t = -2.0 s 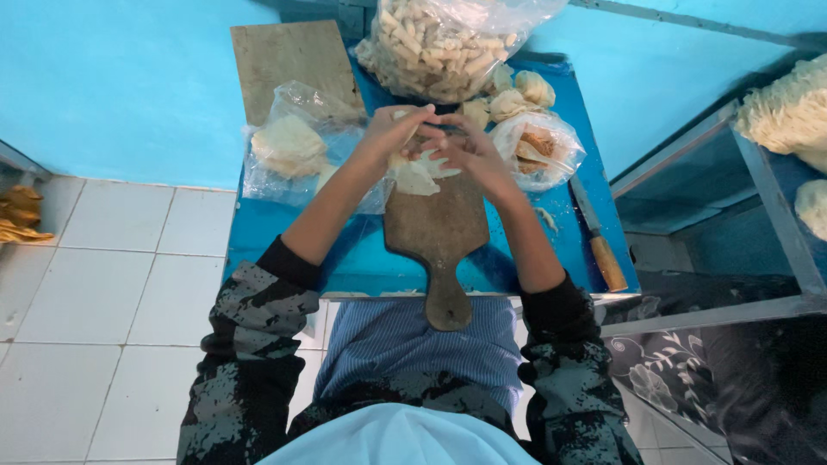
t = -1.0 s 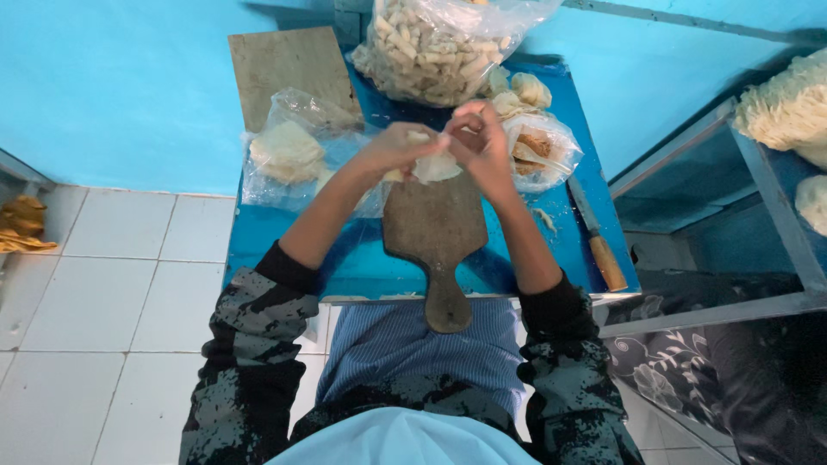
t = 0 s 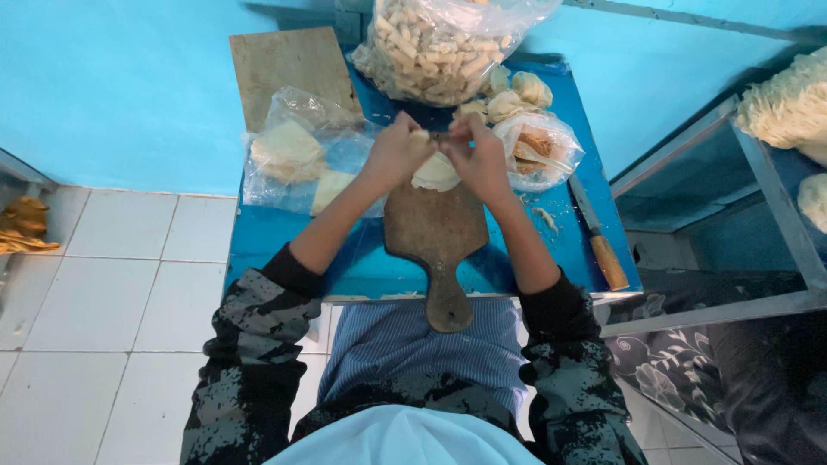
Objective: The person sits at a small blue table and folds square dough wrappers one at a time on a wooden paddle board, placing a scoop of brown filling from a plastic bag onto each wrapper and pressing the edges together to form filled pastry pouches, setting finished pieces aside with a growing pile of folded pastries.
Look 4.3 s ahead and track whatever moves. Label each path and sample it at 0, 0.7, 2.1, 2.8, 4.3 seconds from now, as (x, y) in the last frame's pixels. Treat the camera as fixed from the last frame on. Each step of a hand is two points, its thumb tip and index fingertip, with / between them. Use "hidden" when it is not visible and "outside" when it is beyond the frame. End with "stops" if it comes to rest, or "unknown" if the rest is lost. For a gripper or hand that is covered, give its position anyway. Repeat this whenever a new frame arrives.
thin stack of dough wrappers: (420, 136) (429, 129) (407, 118) (421, 145) (425, 127)
pale dough wrapper: hidden hidden (467, 131) (445, 143) (436, 174)
left hand: (438, 144)/(416, 132) (436, 124)/(433, 127) (390, 99)/(398, 100) (431, 155)/(430, 143) (431, 129)/(427, 132)
right hand: (444, 147)/(456, 126) (442, 143)/(465, 111) (480, 125)/(492, 101) (459, 148)/(457, 122) (441, 144)/(463, 109)

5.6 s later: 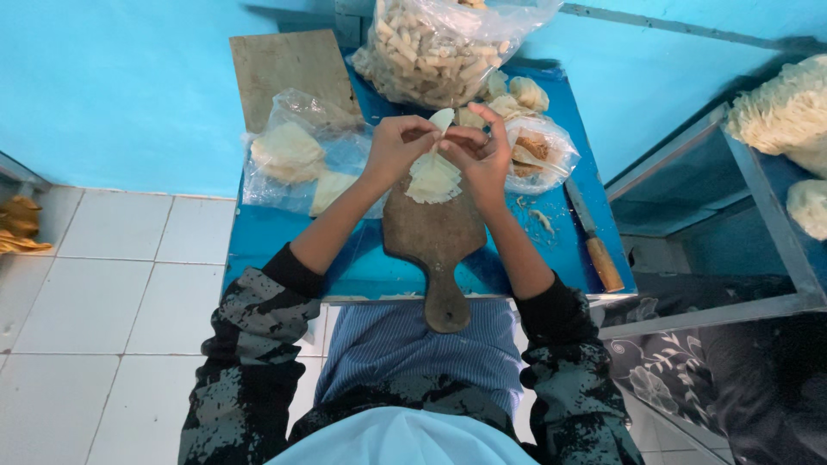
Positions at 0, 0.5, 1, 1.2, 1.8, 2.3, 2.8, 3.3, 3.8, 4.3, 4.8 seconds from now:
thin stack of dough wrappers: (439, 123) (438, 136) (427, 139) (426, 140) (439, 131) (444, 138) (443, 133) (425, 138) (434, 157) (441, 175) (448, 192)
pale dough wrapper: hidden hidden (442, 146) (443, 145) (433, 176) (433, 176) (433, 176) hidden hidden hidden hidden
pale dough wrapper: hidden hidden hidden hidden hidden hidden hidden (444, 153) (436, 180) stops
left hand: (436, 137)/(437, 135) (433, 125)/(437, 129) (443, 141)/(433, 142) (442, 139)/(432, 142) (438, 132)/(440, 128) (440, 136)/(440, 134) (440, 132)/(441, 129) (435, 143)/(435, 126) (407, 206)/(415, 202) (416, 202)/(419, 197) (452, 202)/(451, 196)
right hand: (443, 145)/(472, 106) (454, 136)/(475, 105) (462, 135)/(478, 101) (464, 136)/(482, 101) (445, 144)/(472, 115) (454, 140)/(483, 108) (459, 138)/(487, 101) (453, 160)/(470, 113) (467, 190)/(446, 167) (492, 174)/(479, 156) (469, 209)/(473, 179)

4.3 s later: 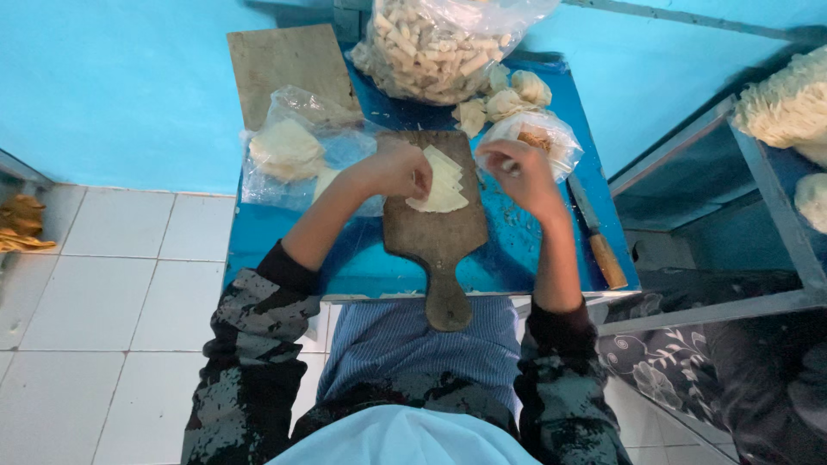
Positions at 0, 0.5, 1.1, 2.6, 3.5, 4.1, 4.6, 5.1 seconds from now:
thin stack of dough wrappers: (443, 171) (450, 188) (442, 156) (450, 153) (431, 141) (397, 141) (402, 183) hidden
pale dough wrapper: hidden hidden hidden hidden (461, 152) (467, 160) (449, 169) (434, 182)
left hand: (417, 198)/(420, 194) (454, 198)/(453, 192) (449, 152)/(447, 152) (452, 142)/(451, 142) (433, 134)/(424, 112) (414, 111)/(420, 121) (445, 171)/(445, 170) (425, 185)/(422, 176)
right hand: (494, 170)/(481, 152) (471, 206)/(474, 175) (455, 164)/(477, 127) (460, 161)/(482, 131) (484, 152)/(494, 129) (484, 162)/(487, 131) (467, 170)/(473, 143) (451, 183)/(456, 160)

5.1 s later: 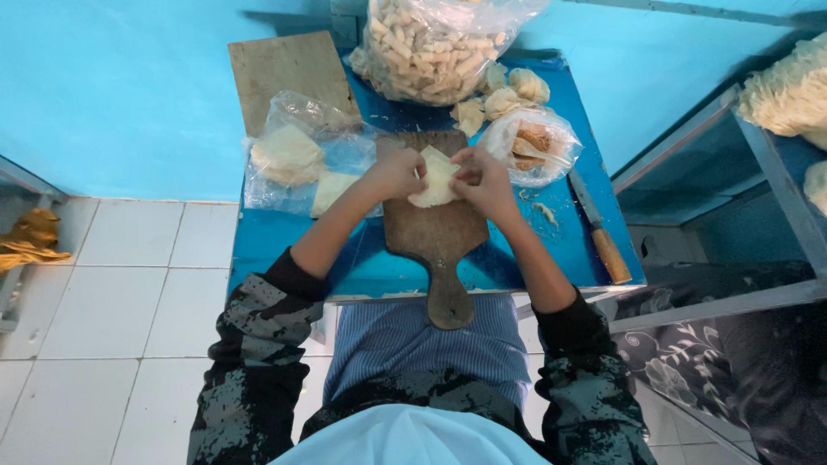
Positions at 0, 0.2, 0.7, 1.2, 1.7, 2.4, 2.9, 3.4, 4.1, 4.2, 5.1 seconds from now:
thin stack of dough wrappers: hidden hidden hidden (435, 148) (445, 161) (438, 199) (437, 214) stops
left hand: (428, 186)/(424, 178) (423, 185)/(422, 179) (421, 192)/(417, 184) (442, 141)/(435, 124) (456, 165)/(447, 122) (407, 206)/(413, 207) (406, 204)/(416, 198) (406, 199)/(408, 194) (414, 198)/(411, 191) (416, 196)/(413, 191) (432, 187)/(417, 175)
right hand: (453, 183)/(457, 160) (454, 189)/(458, 164) (454, 196)/(455, 169) (447, 177)/(454, 145) (446, 187)/(453, 143) (464, 206)/(451, 186) (468, 200)/(463, 180) (468, 204)/(463, 176) (441, 187)/(437, 166) (442, 186)/(440, 165) (559, 222)/(544, 201)

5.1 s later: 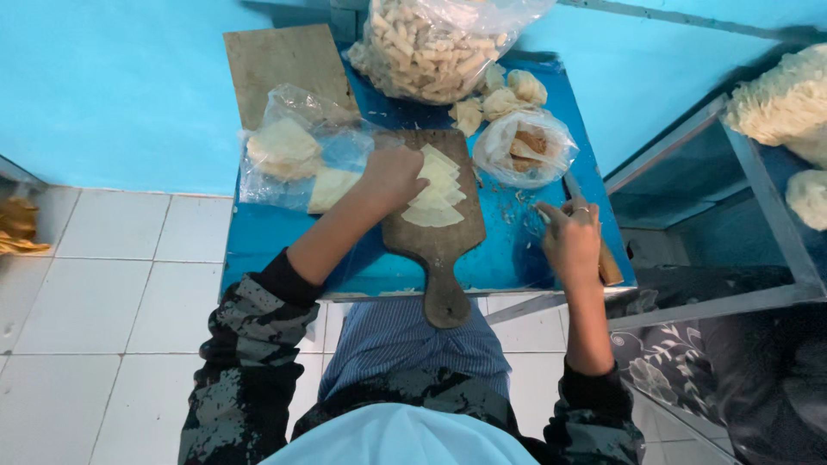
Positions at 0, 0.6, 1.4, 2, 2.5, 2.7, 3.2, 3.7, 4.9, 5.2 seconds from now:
small plastic spoon: (525, 151) (525, 151) (525, 151) (525, 151) (525, 151) (525, 151) (525, 151) (525, 151) (543, 140) (542, 146)
left hand: (426, 185)/(412, 173) (426, 189)/(414, 165) (425, 205)/(417, 152) (425, 204)/(419, 148) (427, 205)/(416, 154) (427, 205)/(416, 153) (427, 205)/(415, 151) (427, 205)/(415, 150) (429, 190)/(404, 149) (428, 191)/(402, 149)
right hand: (551, 223)/(537, 202) (532, 215)/(513, 203) (463, 204)/(441, 182) (463, 185)/(442, 160) (465, 186)/(438, 166) (468, 190)/(450, 156) (460, 170)/(432, 141) (465, 173)/(439, 152) (558, 137)/(568, 115) (566, 137)/(583, 114)

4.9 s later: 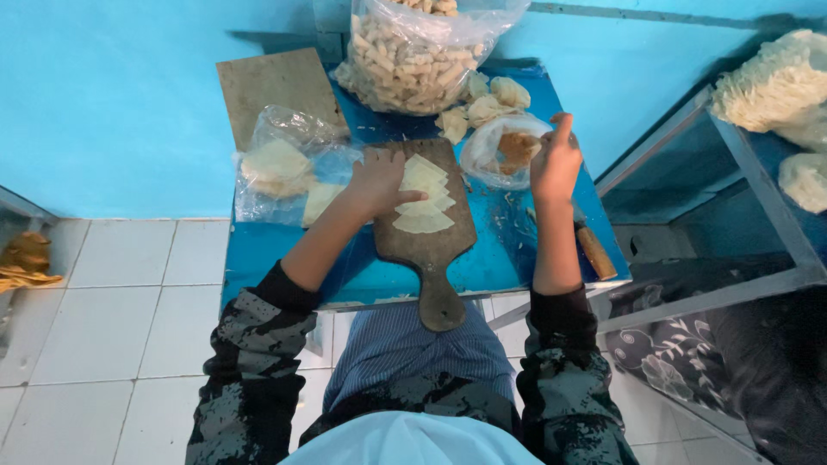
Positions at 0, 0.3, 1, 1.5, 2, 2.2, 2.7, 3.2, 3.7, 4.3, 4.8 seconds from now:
small plastic spoon: (530, 142) (529, 148) (518, 155) (527, 150) (470, 193) (449, 207) (440, 211) (527, 156) (514, 152) stops
left hand: (425, 199)/(398, 161) (424, 200)/(397, 161) (421, 199)/(396, 162) (410, 219)/(397, 194) (394, 225)/(392, 211) (396, 216)/(395, 204) (404, 211)/(399, 211) (420, 213)/(422, 211) (420, 220)/(418, 219) stops
right hand: (548, 139)/(555, 116) (556, 138)/(570, 115) (545, 138)/(563, 115) (558, 143)/(586, 127) (500, 187)/(522, 167) (478, 200)/(497, 183) (466, 219)/(473, 213) (545, 152)/(562, 125) (446, 222)/(451, 190) (453, 216)/(454, 182) (450, 210)/(456, 175)

